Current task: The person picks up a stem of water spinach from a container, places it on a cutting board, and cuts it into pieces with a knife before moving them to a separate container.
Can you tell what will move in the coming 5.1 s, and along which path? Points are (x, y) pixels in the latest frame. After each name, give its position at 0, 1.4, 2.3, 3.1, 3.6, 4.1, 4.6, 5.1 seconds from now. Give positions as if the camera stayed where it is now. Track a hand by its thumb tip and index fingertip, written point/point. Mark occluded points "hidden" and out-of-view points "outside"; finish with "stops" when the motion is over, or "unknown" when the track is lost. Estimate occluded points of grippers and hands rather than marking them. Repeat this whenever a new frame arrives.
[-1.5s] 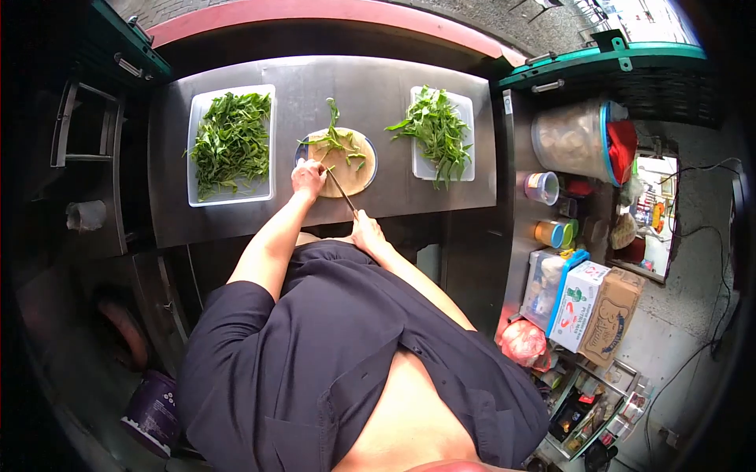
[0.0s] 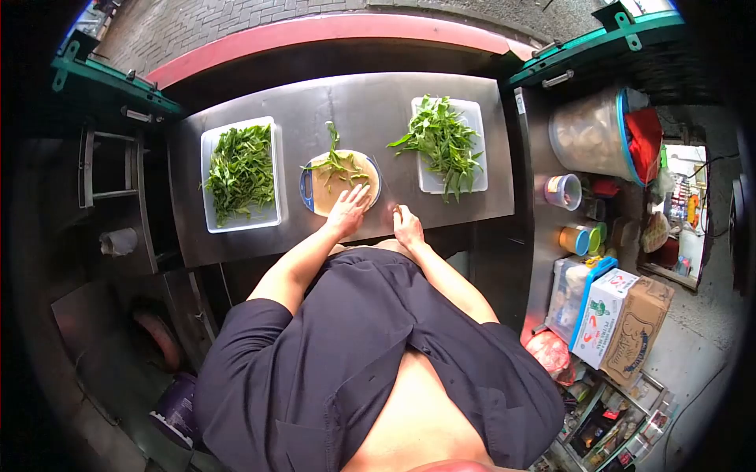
wooden-handled kitchen knife: (389, 201) (372, 203) (351, 205) (344, 206) (360, 213) (400, 205) stops
small water spinach stem: (337, 163) (327, 162) (318, 166) (316, 164) (310, 169) stops
left hand: (360, 216)/(369, 196) (334, 195)/(325, 178) (325, 214)/(327, 194) (319, 208)/(316, 186) (321, 221)/(322, 199) (356, 235)/(363, 226) (412, 197)/(412, 194) (423, 189)/(425, 188)
right hand: (396, 212)/(397, 210) (377, 215)/(378, 211) (354, 219)/(357, 216) (351, 224)/(351, 220) (367, 234)/(369, 230) (400, 227)/(408, 218) (432, 193)/(437, 192) (459, 162)/(460, 159)

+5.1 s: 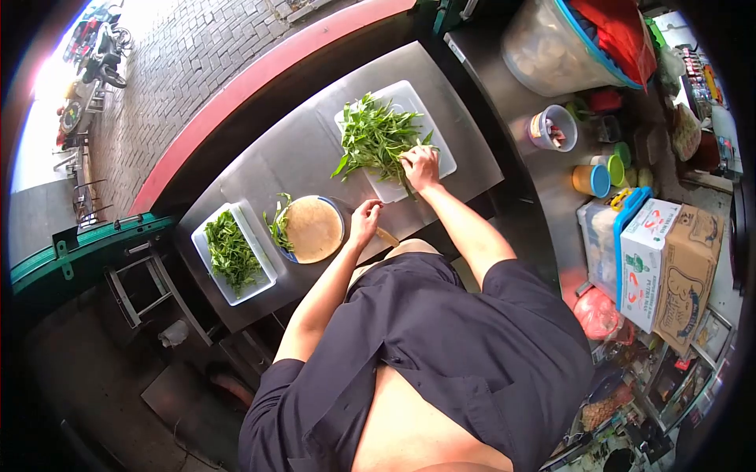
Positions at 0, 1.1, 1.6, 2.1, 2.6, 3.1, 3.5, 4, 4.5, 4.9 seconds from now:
long leafy water spinach stem: (396, 159) (355, 201) (381, 177) (347, 186) (342, 188) (294, 222) (290, 243) (303, 246) (298, 231) (300, 238)
left hand: (377, 206)/(381, 202) (366, 178)/(372, 175) (386, 184)/(395, 189) (388, 191)/(385, 191) (375, 199)/(372, 206) (324, 243)/(326, 243) (315, 264)/(314, 259) (304, 266)/(303, 260) (311, 259)/(307, 252) (310, 262)/(305, 255)
right hand: (402, 161)/(402, 158) (387, 223)/(381, 202) (398, 202)/(396, 196) (391, 196)/(393, 185) (379, 207)/(379, 201) (328, 249)/(328, 244) (323, 264)/(324, 256) (313, 263)/(313, 256) (315, 259)/(318, 247) (317, 261)/(319, 257)

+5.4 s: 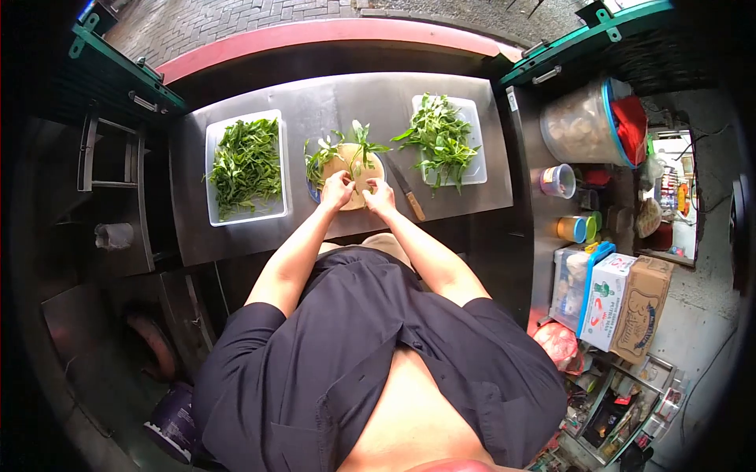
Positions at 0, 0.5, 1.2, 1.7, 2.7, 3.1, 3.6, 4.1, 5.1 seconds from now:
wooden-handled kitchen knife: (406, 189) (403, 188) (410, 191) (388, 203) (374, 217) (380, 208) (374, 210) stops
left hand: (355, 182)/(348, 177) (348, 184)/(342, 180) (350, 198)/(346, 182) (342, 209)/(346, 185) (333, 212)/(346, 187) (337, 209)/(349, 188) stops
right hand: (363, 190)/(369, 182) (417, 212)/(425, 199) (418, 207)/(418, 208) (398, 221)/(400, 223) (384, 237)/(386, 233) (389, 227)/(388, 224) (385, 227)/(385, 225) (379, 228)/(379, 224) (384, 226)/(387, 226)

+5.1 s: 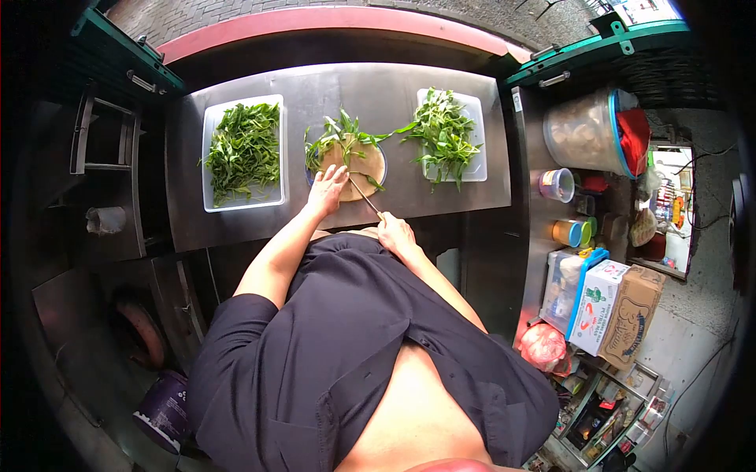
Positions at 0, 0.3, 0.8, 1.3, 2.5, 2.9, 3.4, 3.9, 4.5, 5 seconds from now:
long leafy water spinach stem: (347, 142) (347, 142) (325, 149) (331, 145) (342, 140) stops

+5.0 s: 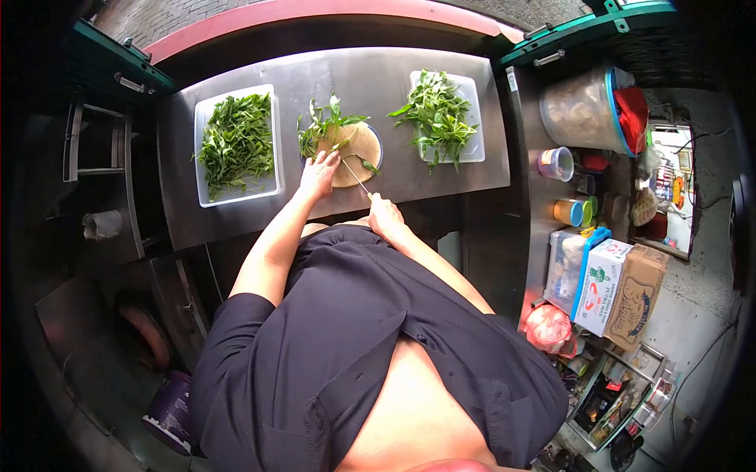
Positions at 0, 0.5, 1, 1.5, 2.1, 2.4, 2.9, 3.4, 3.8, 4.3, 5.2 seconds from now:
wooden-handled kitchen knife: (361, 185) (374, 190) (373, 186) (379, 183) (378, 174) (369, 181) (365, 178) (364, 183) stops
left hand: (325, 182)/(338, 158) (323, 181)/(336, 158) (341, 164)/(335, 157) (337, 159)/(330, 158) (336, 168)/(333, 167) (340, 169)/(342, 154) (332, 173)/(335, 161) (339, 165)/(341, 155) stops
right hand: (375, 204)/(377, 204) (387, 210)/(389, 210) (383, 204)/(385, 203) (390, 202)/(391, 199) (389, 192)/(392, 190) (381, 200)/(383, 196) (375, 197)/(378, 194) (373, 201)/(377, 199) (370, 202)/(373, 202) (371, 204)/(375, 203) (377, 209)/(381, 208)

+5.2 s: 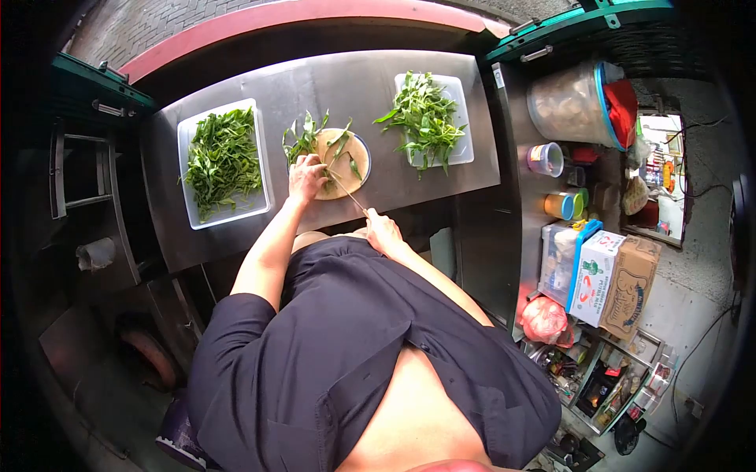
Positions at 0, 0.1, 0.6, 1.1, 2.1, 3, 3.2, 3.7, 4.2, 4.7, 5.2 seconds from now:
wooden-handled kitchen knife: (354, 201) (357, 198) (357, 193) (357, 193) (363, 183) (348, 187) (347, 187) (348, 188) (348, 185) (351, 188) (356, 186)
left hand: (326, 181)/(326, 167) (325, 182)/(326, 168) (326, 182)/(326, 169) (325, 184)/(326, 170) (320, 187)/(325, 169) (314, 191)/(326, 170) (314, 191)/(326, 170) (313, 191)/(326, 170) (313, 193)/(326, 171) (316, 190)/(325, 170) (322, 188)/(325, 170)
right hand: (369, 220)/(372, 219) (366, 218)/(371, 217) (365, 214)/(369, 212) (366, 211)/(370, 208) (373, 203)/(376, 197) (362, 205)/(364, 204) (362, 206)/(364, 204) (361, 207)/(363, 204) (363, 204)/(365, 202) stops

